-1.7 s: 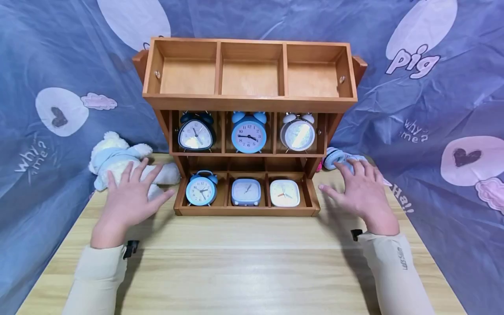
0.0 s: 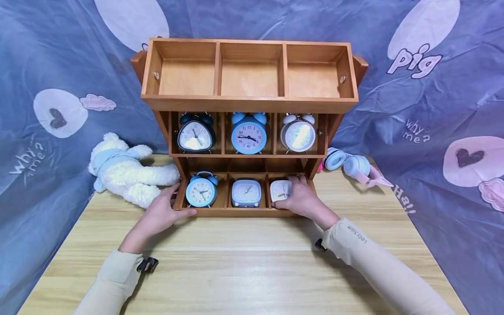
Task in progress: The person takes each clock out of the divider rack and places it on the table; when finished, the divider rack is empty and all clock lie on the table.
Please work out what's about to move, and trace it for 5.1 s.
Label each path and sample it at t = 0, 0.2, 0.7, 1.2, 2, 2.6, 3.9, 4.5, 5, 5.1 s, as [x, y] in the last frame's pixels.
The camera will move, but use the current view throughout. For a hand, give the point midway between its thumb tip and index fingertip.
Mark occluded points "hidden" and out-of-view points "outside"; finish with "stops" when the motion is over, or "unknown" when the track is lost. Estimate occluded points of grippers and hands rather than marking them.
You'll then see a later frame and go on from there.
white square alarm clock: [283, 192] [282, 192] [284, 189] [288, 186] [316, 188] [336, 190] [334, 197] stops
right hand: [287, 191] [287, 191] [290, 189] [296, 186] [323, 185] [344, 188] [342, 194] [342, 193] [335, 187] [329, 186]

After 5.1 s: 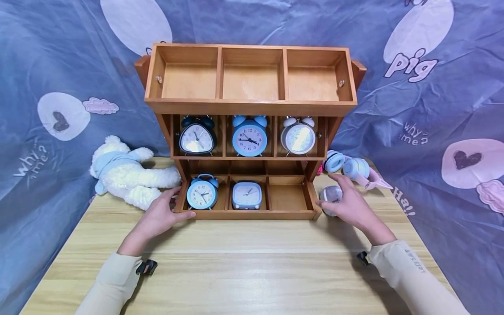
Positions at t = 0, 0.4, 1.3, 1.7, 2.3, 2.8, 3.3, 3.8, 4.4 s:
pale blue square alarm clock: [247, 195] [247, 195] [247, 195] [245, 194] [244, 194] [244, 194] [244, 192] [247, 190] [259, 190]
right hand: [329, 188] [297, 188] [250, 190] [245, 190] [245, 191] [244, 191] [245, 189] [250, 188] [261, 187]

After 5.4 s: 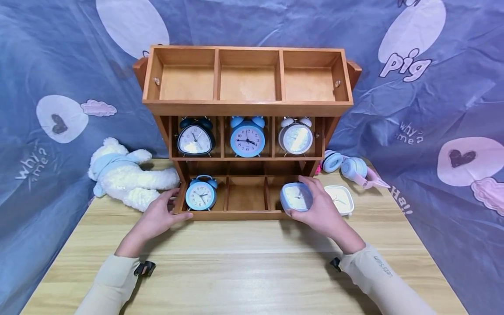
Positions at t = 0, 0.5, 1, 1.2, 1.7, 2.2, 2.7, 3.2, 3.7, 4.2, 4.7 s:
pale blue square alarm clock: [296, 198] [324, 196] [357, 197] [365, 200] [372, 203] [371, 204] stops
right hand: [300, 195] [328, 194] [362, 195] [370, 197] [377, 199] [374, 200] [375, 201] [374, 200] [360, 194] [313, 196] [268, 192]

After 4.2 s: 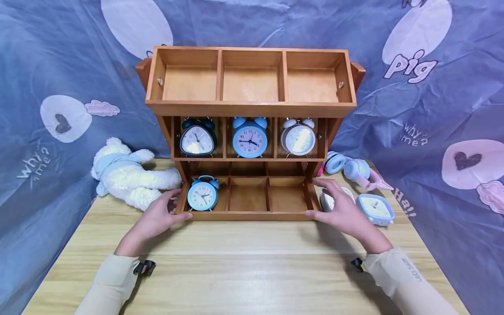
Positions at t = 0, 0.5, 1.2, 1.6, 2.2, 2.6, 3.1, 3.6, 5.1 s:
small turquoise round alarm clock: [202, 195] [202, 195] [202, 195] [201, 195] [200, 194] [199, 194] [200, 194] [199, 190] [200, 209]
right hand: [316, 197] [270, 193] [211, 194] [204, 194] [202, 195] [199, 195] [199, 195] [198, 191] [201, 209]

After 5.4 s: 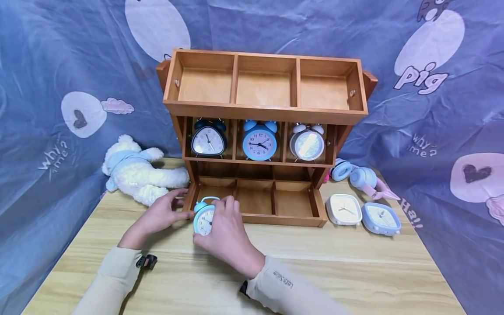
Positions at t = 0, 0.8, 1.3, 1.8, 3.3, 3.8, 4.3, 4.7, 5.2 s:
small turquoise round alarm clock: [207, 220] [201, 241] [200, 242] stops
right hand: [207, 222] [202, 246] [200, 248] [199, 245] [253, 186] [302, 154] [317, 146] stops

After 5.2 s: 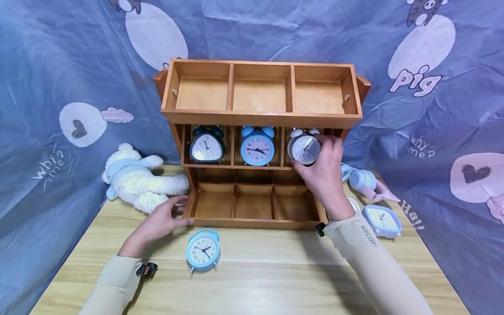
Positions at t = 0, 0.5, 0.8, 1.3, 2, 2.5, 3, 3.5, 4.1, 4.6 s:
white twin-bell alarm clock: [305, 149] [305, 149] [305, 149] [305, 148] [306, 150] [299, 163] [287, 181] [269, 208] [253, 236] [247, 243]
right hand: [312, 149] [313, 149] [313, 150] [313, 149] [312, 149] [304, 164] [291, 183] [273, 211] [256, 239] [250, 248]

